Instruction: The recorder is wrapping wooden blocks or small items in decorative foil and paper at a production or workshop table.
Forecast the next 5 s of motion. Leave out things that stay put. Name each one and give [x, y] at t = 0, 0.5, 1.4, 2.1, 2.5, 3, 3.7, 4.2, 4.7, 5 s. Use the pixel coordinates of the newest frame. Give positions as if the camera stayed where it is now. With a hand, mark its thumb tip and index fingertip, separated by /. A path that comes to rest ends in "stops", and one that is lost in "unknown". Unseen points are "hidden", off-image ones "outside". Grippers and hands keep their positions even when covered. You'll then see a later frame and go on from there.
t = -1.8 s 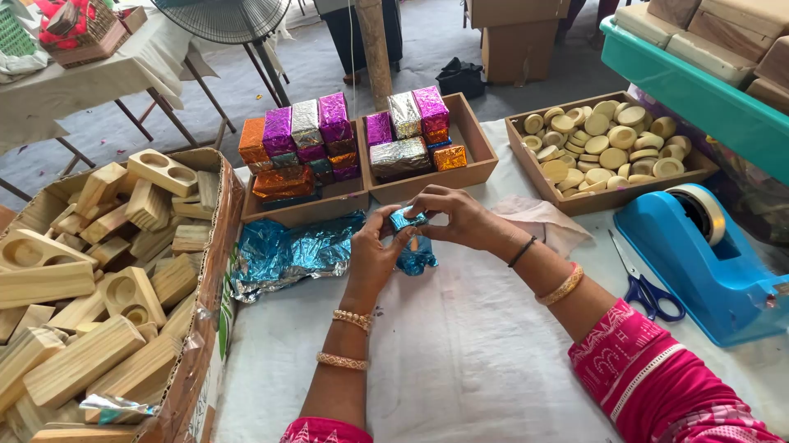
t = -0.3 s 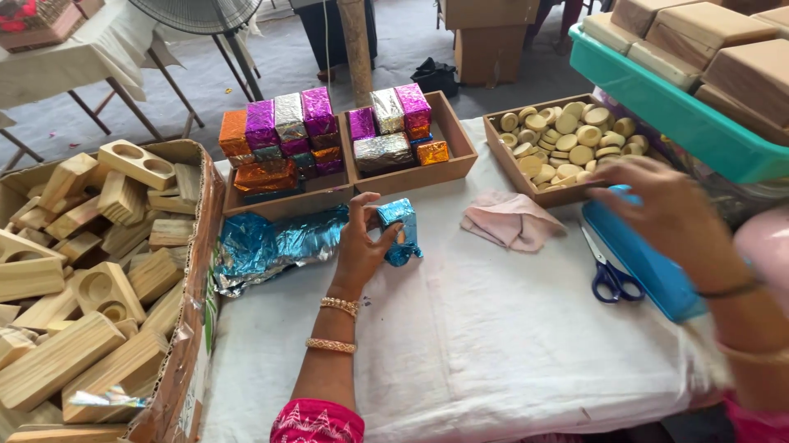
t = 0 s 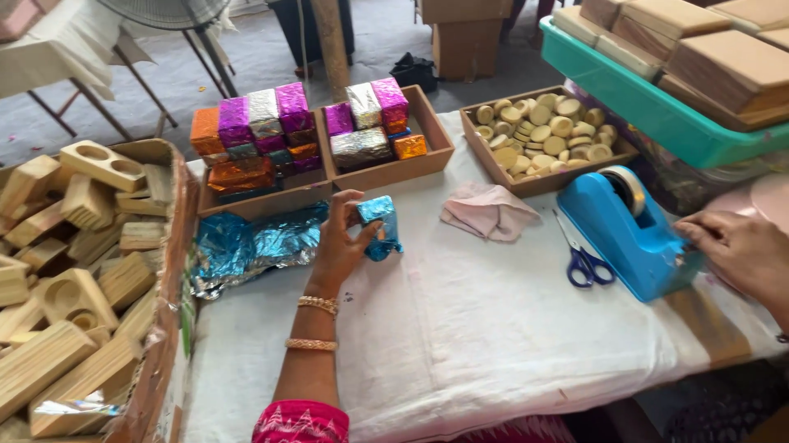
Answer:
block wrapped in blue foil: [380, 226] [372, 225] [373, 222] [372, 225] [372, 225] [373, 226] [373, 226] [368, 221] [388, 186] [386, 203]
left hand: [384, 224]/[363, 194] [374, 224]/[353, 196] [376, 219]/[361, 194] [377, 220]/[370, 188] [375, 223]/[371, 189] [379, 224]/[373, 193] [377, 215]/[371, 193] [363, 210]/[346, 192] [360, 210]/[344, 195] [397, 228]/[382, 199]
right hand: [684, 229]/[680, 224] [679, 223]/[678, 223] [664, 279]/[665, 281] [375, 220]/[384, 216] [377, 221]/[384, 218] [374, 218]/[396, 205] [378, 220]/[383, 194] [388, 218]/[390, 199] [401, 202]/[398, 192] [398, 207]/[397, 191]

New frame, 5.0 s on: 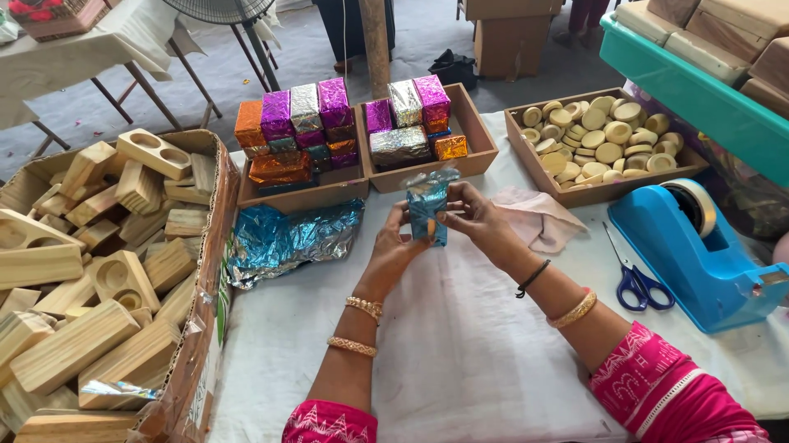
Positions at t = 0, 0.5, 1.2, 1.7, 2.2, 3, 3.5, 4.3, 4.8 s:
block wrapped in blue foil: [428, 209] [432, 222] [435, 224] [435, 223] [429, 224] [428, 219] [427, 222] stops
left hand: [438, 236]/[424, 205] [433, 231]/[420, 196] [428, 231]/[424, 201] [434, 227]/[417, 195] [422, 213]/[419, 201] stops
right hand: [441, 214]/[440, 197] [440, 221]/[435, 197] [435, 212]/[442, 203] [427, 213]/[441, 206] [430, 214]/[440, 195] [428, 209]/[444, 189] [442, 186]/[452, 174] [424, 207]/[441, 180] [445, 193]/[429, 191]

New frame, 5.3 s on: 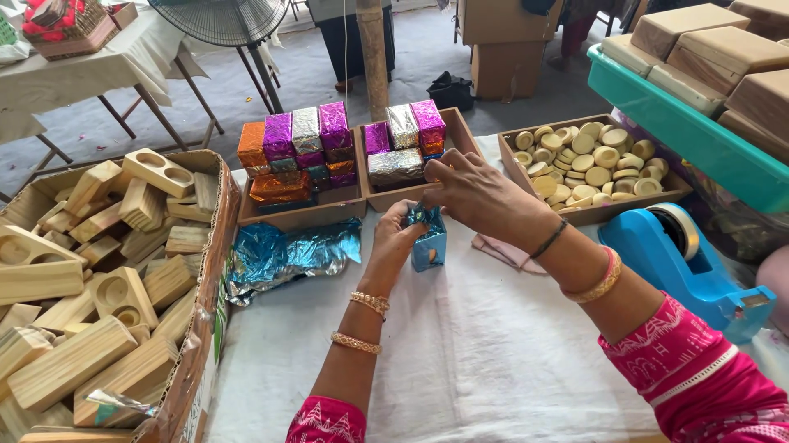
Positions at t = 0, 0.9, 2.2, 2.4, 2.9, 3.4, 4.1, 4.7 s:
left hand: [429, 225]/[429, 212] [428, 224]/[427, 212] [424, 210]/[416, 209] [423, 209]/[416, 209] [423, 212]/[419, 209] [391, 216]/[403, 204] [395, 204]/[407, 198] [404, 211]/[378, 204]
right hand: [438, 214]/[424, 206] [434, 202]/[444, 183] [425, 219]/[433, 199] [426, 217]/[434, 196] [419, 224]/[428, 194] [418, 224]/[422, 217] [419, 227]/[412, 221] [417, 226]/[412, 219]

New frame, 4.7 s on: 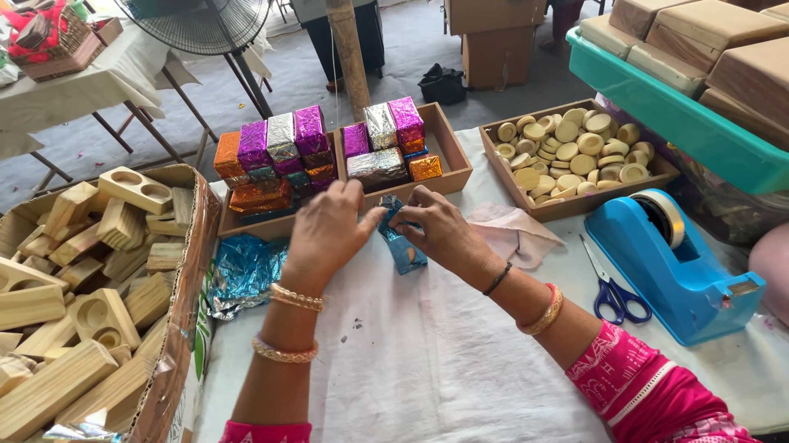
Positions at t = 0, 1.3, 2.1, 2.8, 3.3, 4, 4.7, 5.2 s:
left hand: [383, 216]/[357, 210] [395, 230]/[395, 219] [396, 231]/[373, 207] [395, 231]/[383, 204] [394, 231]/[374, 207] [400, 229]/[395, 208] [416, 250]/[420, 227] [414, 250]/[419, 228]
right hand: [398, 230]/[393, 223] [394, 225]/[403, 199] [398, 232]/[394, 208] [403, 229]/[397, 203] [405, 222]/[401, 201] [407, 224]/[402, 198] [405, 210]/[391, 194] [406, 205]/[398, 206]

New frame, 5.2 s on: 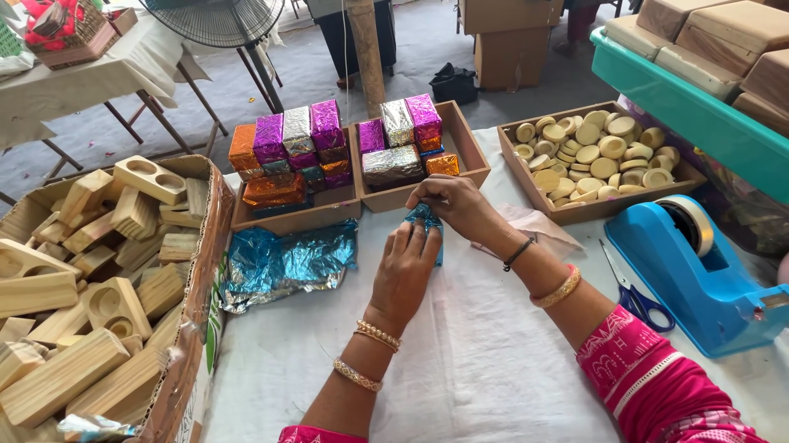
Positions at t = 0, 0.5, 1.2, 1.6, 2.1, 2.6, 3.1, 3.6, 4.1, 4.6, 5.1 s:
left hand: [427, 249]/[434, 226] [424, 248]/[431, 225] [414, 235]/[406, 207] [421, 236]/[416, 214] [421, 236]/[417, 225] [422, 236]/[422, 214] [422, 238]/[423, 219] [413, 235]/[416, 220] [414, 236]/[417, 222] [414, 235]/[416, 220] [420, 238]/[419, 225]
right hand: [420, 203]/[412, 203] [418, 214]/[409, 192] [425, 242]/[416, 202] [427, 232]/[420, 208] [430, 233]/[422, 200] [426, 232]/[429, 211] [563, 202]/[573, 183] [728, 251]/[733, 249] [755, 252]/[743, 239] [777, 300]/[783, 287] [730, 342]/[722, 340]

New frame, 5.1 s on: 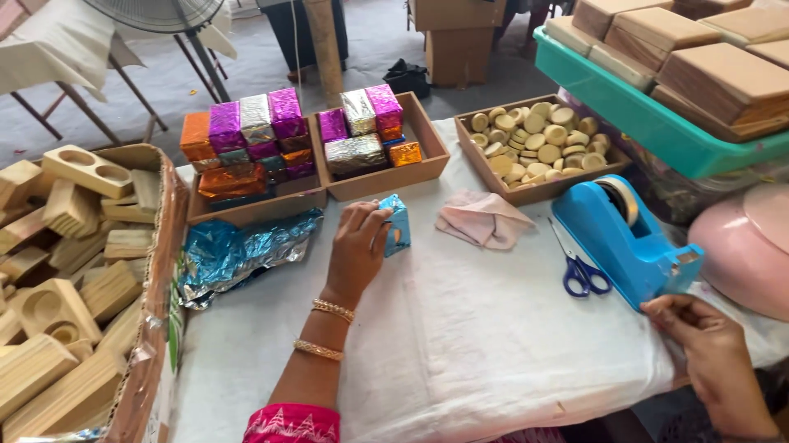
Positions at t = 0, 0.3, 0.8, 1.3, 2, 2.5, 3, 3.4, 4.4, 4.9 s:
block wrapped in blue foil: [394, 225] [394, 226] [393, 227] [393, 228] [387, 224] [392, 203] [387, 206] [392, 213] [333, 126] [335, 119]
left hand: [390, 225]/[389, 212] [391, 225]/[390, 214] [389, 227]/[388, 216] [390, 226]/[384, 217] [394, 231]/[369, 194] [395, 234]/[409, 213] [401, 235]/[382, 206] [398, 238]/[384, 210] [338, 135]/[322, 133] [331, 121]/[316, 124]
right hand: [662, 308]/[656, 307] [520, 249]/[520, 249] [391, 206]/[400, 208] [390, 213]/[390, 209] [402, 225]/[387, 203] [414, 202]/[402, 193] [403, 237]/[401, 188] [403, 242]/[398, 207] [407, 215]/[397, 216] [402, 225]/[395, 223]

